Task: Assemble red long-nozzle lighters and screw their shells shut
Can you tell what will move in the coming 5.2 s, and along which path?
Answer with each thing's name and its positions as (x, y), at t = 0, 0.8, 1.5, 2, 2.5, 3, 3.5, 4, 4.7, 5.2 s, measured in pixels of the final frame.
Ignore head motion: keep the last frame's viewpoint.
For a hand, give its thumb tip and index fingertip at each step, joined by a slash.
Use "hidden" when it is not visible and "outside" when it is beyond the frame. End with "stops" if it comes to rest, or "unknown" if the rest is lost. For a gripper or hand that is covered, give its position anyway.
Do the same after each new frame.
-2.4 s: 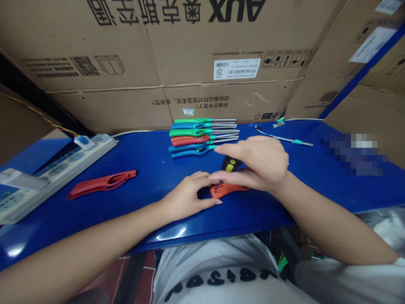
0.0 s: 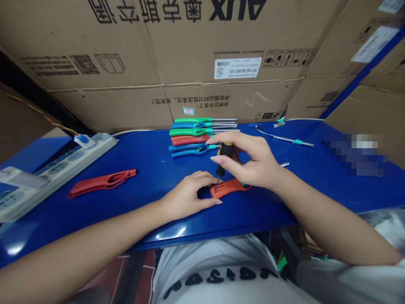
black and yellow screwdriver: (223, 160) (218, 163) (222, 166) (217, 162) (219, 163) (227, 161) (220, 163) (217, 163) (222, 164) (233, 159)
left hand: (222, 204)/(223, 186) (222, 203)/(224, 185) (222, 204)/(224, 185) (222, 204)/(224, 186) (222, 203)/(224, 185) (222, 204)/(224, 185) (222, 203)/(224, 186) (222, 203)/(224, 185) (221, 201)/(223, 186) (217, 197)/(223, 189)
right hand: (217, 160)/(208, 144) (222, 157)/(204, 144) (223, 159)/(208, 149) (222, 156)/(201, 142) (218, 160)/(204, 145) (215, 165)/(209, 153) (222, 156)/(205, 146) (220, 155)/(202, 148) (221, 160)/(208, 152) (212, 168)/(207, 157)

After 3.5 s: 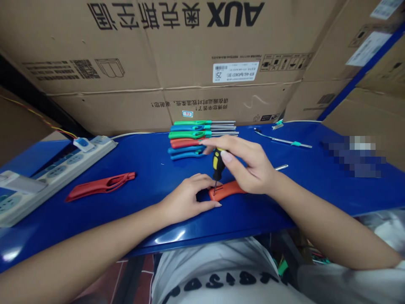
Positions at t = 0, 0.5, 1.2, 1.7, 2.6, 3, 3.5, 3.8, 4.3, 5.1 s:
black and yellow screwdriver: (218, 166) (216, 166) (221, 167) (232, 162) (263, 113) (269, 126) (262, 132) (261, 131) (260, 132) (263, 136)
orange long-nozzle lighter: (236, 187) (236, 187) (236, 189) (236, 193) (229, 185) (228, 175) (204, 116) (200, 115) (198, 119) (198, 120)
red lighter shell half: (101, 184) (101, 184) (101, 184) (101, 184) (101, 184) (101, 184) (101, 184) (101, 184) (101, 184) (175, 185)
red lighter shell half: (101, 188) (101, 188) (101, 188) (101, 188) (101, 188) (101, 188) (101, 188) (101, 188) (101, 188) (176, 189)
left hand: (222, 206)/(224, 188) (221, 206)/(223, 187) (220, 204)/(222, 189) (216, 200)/(222, 191) (200, 200)/(208, 193) (187, 176)/(202, 170) (174, 119)/(182, 115) (176, 119)/(181, 117) (175, 121)/(176, 119) unknown
right hand: (220, 159)/(204, 149) (219, 158)/(201, 151) (220, 163)/(207, 155) (211, 171)/(205, 160) (254, 111)/(251, 104) (263, 127)/(259, 128) (263, 147)/(255, 142) (261, 146)/(254, 140) (259, 145)/(253, 140) (246, 140)/(244, 138)

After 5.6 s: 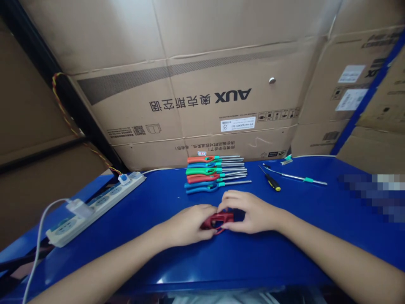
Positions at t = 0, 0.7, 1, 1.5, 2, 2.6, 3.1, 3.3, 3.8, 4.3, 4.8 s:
red lighter shell half: (216, 219) (224, 204) (227, 200) (223, 204) (217, 204) stops
red lighter shell half: (216, 222) (224, 210) (234, 206) (231, 227) (231, 223) (218, 219) stops
metal nozzle with wires and green collar: (302, 179) (302, 179) (302, 179) (302, 179) (292, 177) (276, 163) (238, 188) (235, 200) (234, 201) (234, 204) (234, 207)
left hand: (214, 232)/(216, 225) (220, 217)/(222, 198) (216, 213)/(218, 203) (220, 210)/(222, 206) (224, 230)/(227, 223) (207, 225)/(213, 218) (207, 184)/(215, 187) (215, 191)/(227, 207) (223, 203)/(222, 213) (221, 211)/(225, 217) (222, 209)/(224, 219)
right hand: (226, 225)/(220, 214) (241, 203)/(243, 203) (242, 201)/(247, 202) (240, 204)/(250, 205) (288, 179)/(287, 177) (272, 165)/(272, 164) (240, 192)/(236, 189) (235, 204)/(229, 201) (235, 205)/(230, 202) (235, 209)/(230, 205) (233, 210)/(228, 207)

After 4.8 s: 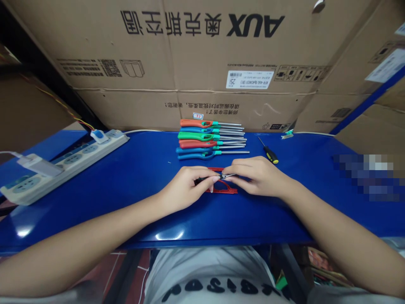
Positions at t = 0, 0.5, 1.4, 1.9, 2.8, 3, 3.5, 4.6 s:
metal nozzle with wires and green collar: (232, 176) (230, 178) (245, 175) (251, 180) (240, 192) (240, 192) (237, 187) (236, 185)
left hand: (219, 178)/(219, 188) (221, 180)/(218, 192) (221, 191)/(221, 175) (214, 186)/(215, 181) (209, 183)/(212, 183) (209, 183)/(212, 183) (208, 182)/(211, 184) (201, 187)/(203, 187)
right hand: (230, 179)/(224, 176) (226, 181)/(223, 178) (229, 181)/(252, 182) (240, 186)/(245, 192) (244, 190)/(248, 196) (243, 190)/(248, 197) (232, 192)/(242, 191) (229, 188)/(235, 183)

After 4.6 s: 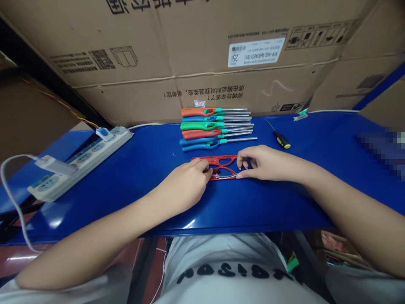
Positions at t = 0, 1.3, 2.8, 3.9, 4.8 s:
left hand: (207, 177)/(210, 177) (214, 186)/(222, 184) (217, 170)/(219, 172) (221, 178)/(224, 181) (221, 180)/(223, 182)
right hand: (236, 177)/(242, 171) (236, 178)/(231, 178) (240, 170)/(228, 172) (237, 177)/(235, 176) (238, 175)/(235, 176)

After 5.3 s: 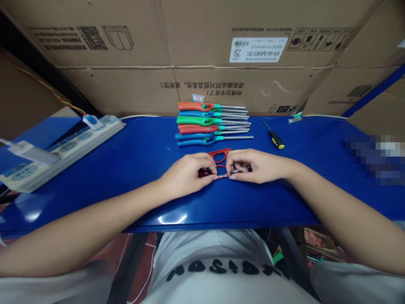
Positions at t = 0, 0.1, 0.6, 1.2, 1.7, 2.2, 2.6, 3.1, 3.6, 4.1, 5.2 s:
red lighter shell half: (216, 175) (216, 175) (216, 175) (215, 176) (214, 176) (214, 174) (214, 173) (214, 173) (215, 173) (225, 172) (229, 174)
metal nozzle with wires and green collar: (239, 170) (239, 170) (241, 171) (238, 169) (238, 169) (239, 167) (238, 168) (240, 166) (241, 169) (262, 172) (265, 172)
small green trigger part: (296, 117) (296, 117) (296, 117) (296, 117) (296, 117) (296, 117) (296, 117) (296, 117) (296, 117) (298, 116) (290, 124)
left hand: (216, 177)/(218, 178) (216, 177)/(218, 178) (216, 176)/(219, 178) (215, 177)/(218, 179) (211, 182)/(217, 182) (204, 192)/(217, 180) (209, 187)/(216, 179) (205, 188)/(216, 178) (205, 187)/(215, 178) (208, 182)/(226, 177) (215, 185)/(233, 178)
right hand: (233, 178)/(230, 175) (232, 180)/(231, 176) (234, 190)/(240, 182) (231, 174)/(225, 175) (230, 177)/(226, 175) (228, 176)/(227, 177) (229, 173)/(225, 177) (230, 173)/(230, 176) (230, 182)/(227, 178) (293, 120)/(295, 115) (283, 130)/(282, 133)

